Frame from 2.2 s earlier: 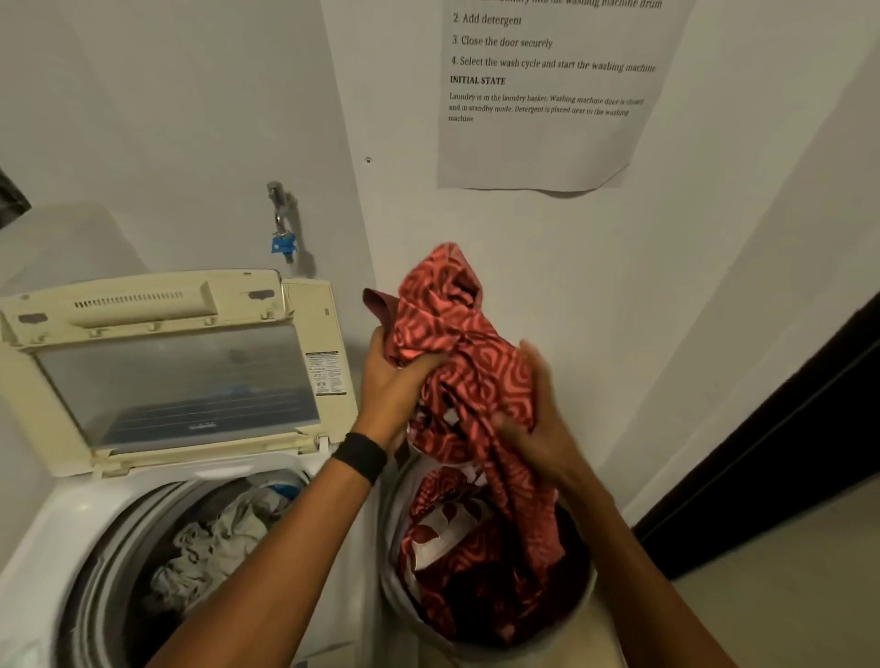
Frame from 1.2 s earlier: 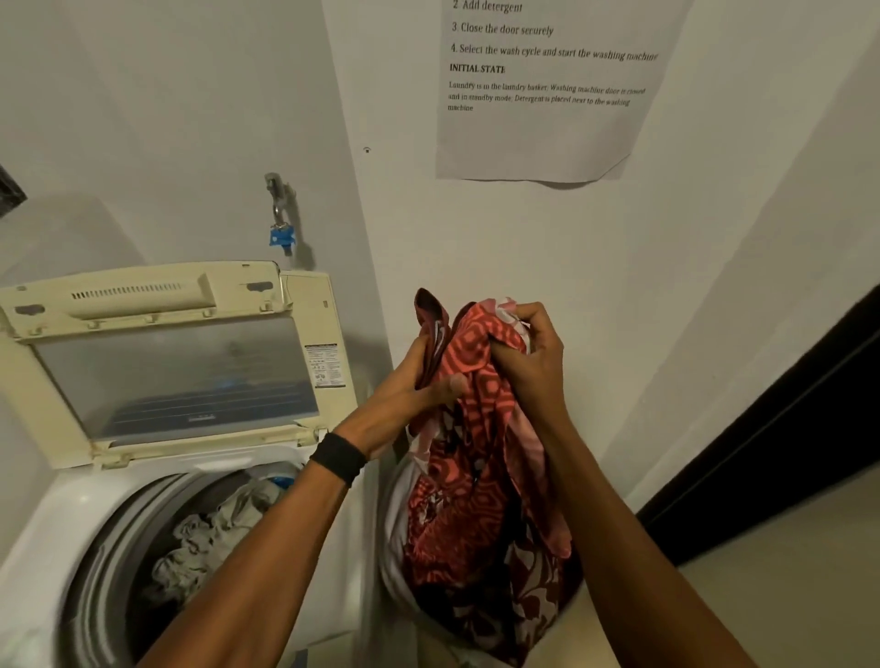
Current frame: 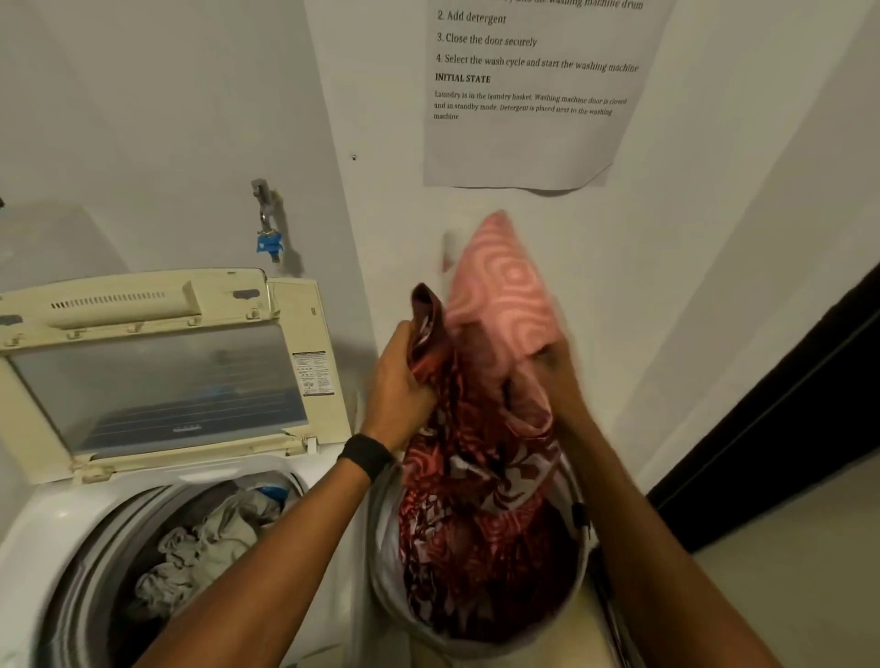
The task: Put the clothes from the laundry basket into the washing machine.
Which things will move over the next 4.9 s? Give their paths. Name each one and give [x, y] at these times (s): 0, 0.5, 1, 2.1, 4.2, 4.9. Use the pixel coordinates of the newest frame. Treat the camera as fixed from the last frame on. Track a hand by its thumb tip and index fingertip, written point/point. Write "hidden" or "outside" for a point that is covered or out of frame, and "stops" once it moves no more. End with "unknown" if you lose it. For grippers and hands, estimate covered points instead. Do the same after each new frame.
red patterned curtain: [484, 406] [457, 429] [459, 403] [470, 367] [220, 542] [244, 556]
left hand: [434, 368]/[433, 336] [454, 357]/[422, 333] [437, 331]/[397, 311] [452, 330]/[417, 293] [134, 541]/[128, 526] [217, 546]/[203, 523]

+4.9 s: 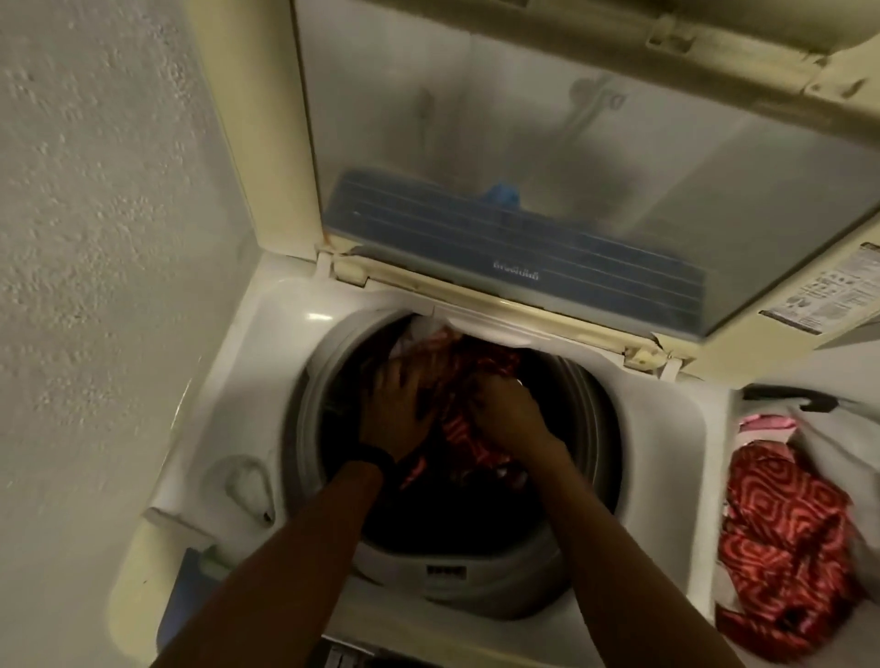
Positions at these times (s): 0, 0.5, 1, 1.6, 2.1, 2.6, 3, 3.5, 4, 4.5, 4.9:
red patterned curtain: [451, 406] [437, 408] [453, 414] [423, 403] stops
red patterned curtain: [784, 544] [784, 544] [784, 544] [784, 544] [784, 544] [806, 550] outside [861, 637] [826, 646] [859, 602] [814, 565]
left hand: [442, 398]/[419, 355] [422, 407]/[413, 387] [457, 406]/[439, 348] [653, 471]/[646, 429] [877, 559]/[843, 527] [777, 554]/[765, 534] [814, 607]/[796, 591] outside [878, 549]/[830, 521] outside outside/[870, 448]
right hand: [461, 402]/[462, 385] [460, 401]/[471, 359] [476, 453]/[483, 431] [662, 510]/[672, 459] outside/[868, 542] [785, 585]/[775, 553] outside outside outside outside outside

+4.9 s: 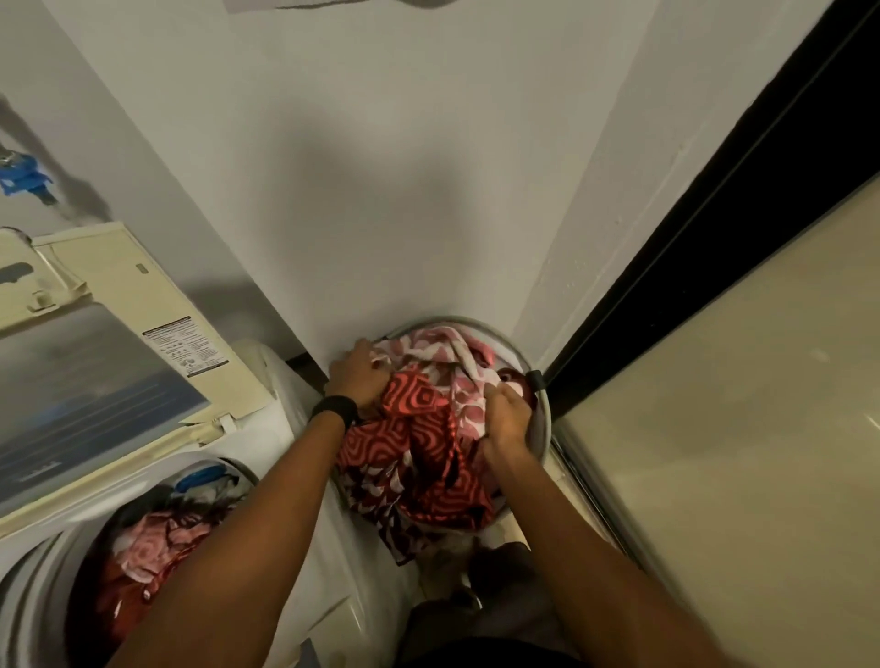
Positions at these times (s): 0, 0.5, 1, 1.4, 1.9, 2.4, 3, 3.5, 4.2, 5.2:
red patterned curtain: [424, 441] [425, 460] [437, 443] [434, 449] [439, 473] [420, 461] [415, 469] [414, 471] [435, 466] [429, 461]
left hand: [388, 360]/[383, 360] [449, 394]/[447, 399] [429, 348]/[422, 320] [407, 314]/[414, 307] [485, 396]/[428, 331] [341, 352]/[349, 356] [382, 334]/[360, 312] [398, 343]/[381, 297] [411, 274]/[393, 267] [419, 342]/[408, 287]
right hand: [478, 389]/[479, 388] [453, 426]/[438, 412] [483, 351]/[493, 342] [441, 362]/[443, 318] [473, 352]/[481, 355] [471, 351]/[480, 367] [423, 380]/[436, 381] [413, 333]/[435, 336] [423, 277]/[420, 296] [411, 332]/[459, 324]

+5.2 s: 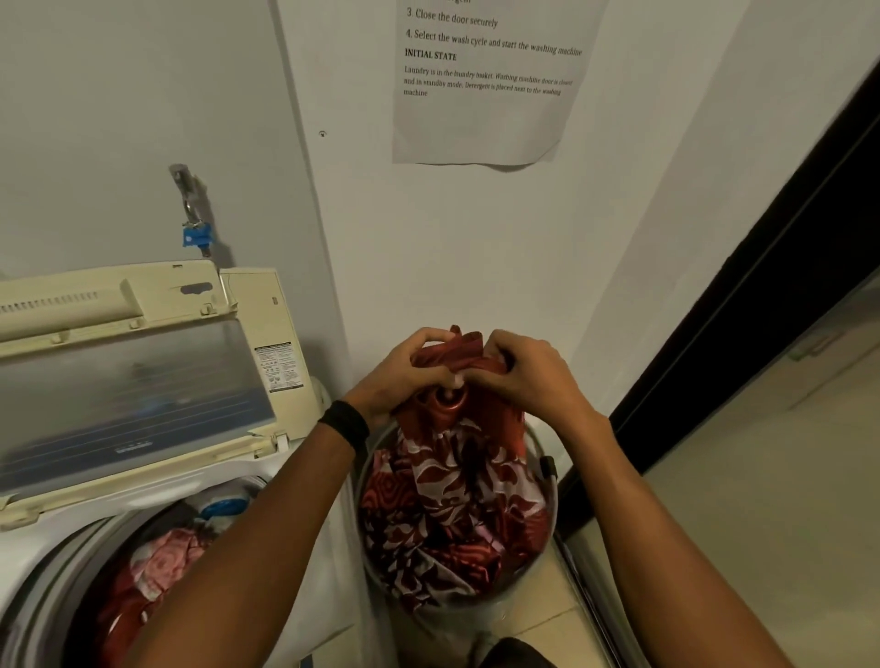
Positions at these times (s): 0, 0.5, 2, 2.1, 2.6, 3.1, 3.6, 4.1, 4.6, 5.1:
red patterned curtain: [457, 482] [463, 465] [449, 486] [448, 485] [453, 464] [444, 475] [458, 411] [472, 421] [468, 425] [466, 391]
left hand: [465, 379]/[461, 341] [448, 336]/[417, 326] [462, 398]/[468, 363] [449, 390]/[457, 361] [452, 340]/[426, 334] [460, 342]/[437, 332] [499, 253]/[493, 243] [465, 310]/[433, 269] [460, 333]/[453, 292] [426, 281]/[417, 261]
right hand: [460, 370]/[496, 373] [511, 326]/[537, 353] [455, 391]/[485, 387] [465, 387]/[467, 378] [487, 325]/[510, 346] [462, 385]/[469, 337] [427, 452]/[435, 418] [494, 338]/[499, 315] [469, 336]/[482, 293] [480, 383]/[488, 353]

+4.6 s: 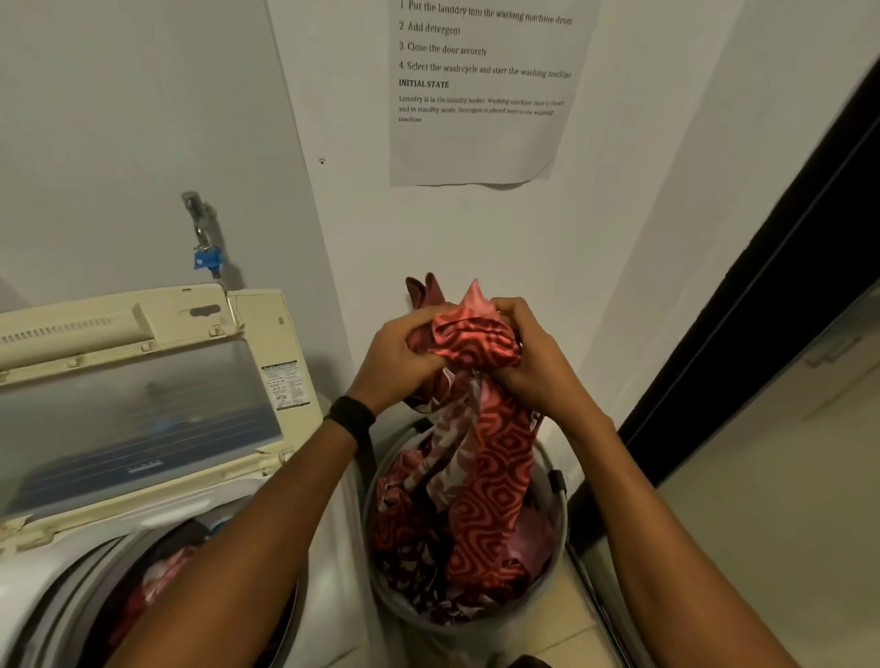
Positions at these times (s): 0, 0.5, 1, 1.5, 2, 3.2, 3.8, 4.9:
red patterned curtain: [470, 441] [468, 407] [473, 422] [450, 401] [463, 389] [467, 372] [461, 354] [454, 375]
left hand: [461, 350]/[453, 308] [426, 299]/[418, 279] [483, 371]/[471, 322] [423, 302]/[410, 288] [487, 359]/[487, 324] [452, 371]/[465, 338] [455, 327]/[441, 313] [449, 320]/[431, 311]
right hand: [469, 352]/[482, 309] [483, 398]/[490, 368] [490, 334]/[487, 309] [469, 447]/[474, 412] [482, 311]/[492, 294] [499, 300]/[502, 307] [489, 376]/[517, 335] [470, 317]/[460, 294]

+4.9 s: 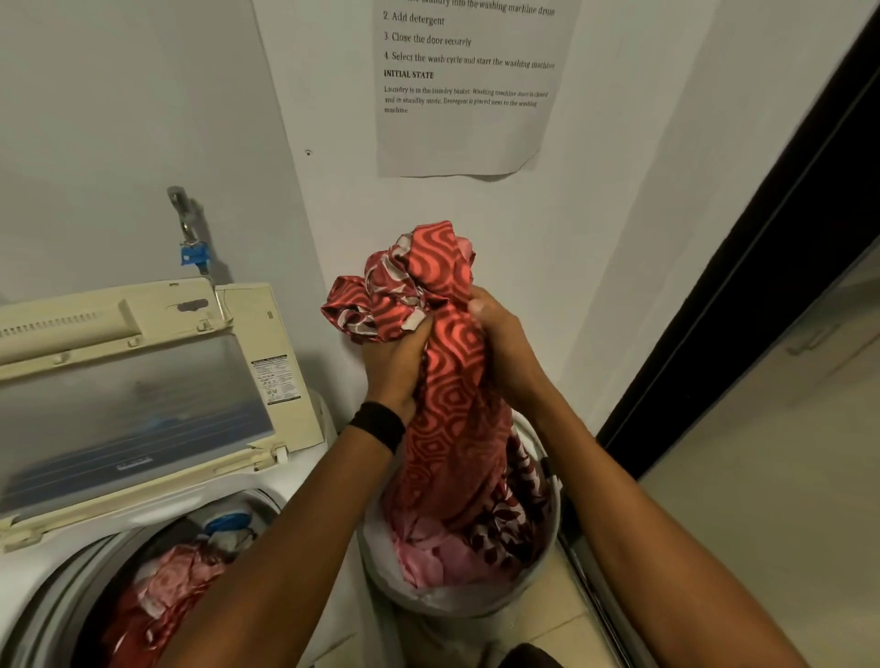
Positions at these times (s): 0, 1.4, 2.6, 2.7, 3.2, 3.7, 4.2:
red patterned curtain: [443, 365] [449, 372] [469, 360] [467, 351] [437, 345] [143, 526] [153, 577]
left hand: [436, 311]/[419, 302] [454, 329]/[425, 308] [468, 331]/[438, 308] [463, 329]/[434, 314] [430, 348]/[397, 319] [151, 509]/[25, 514] [146, 591]/[141, 575]
right hand: [457, 306]/[447, 284] [476, 302]/[471, 279] [501, 299]/[491, 283] [494, 303]/[490, 278] [476, 346]/[469, 296] [197, 511]/[177, 444] [162, 605]/[193, 536]

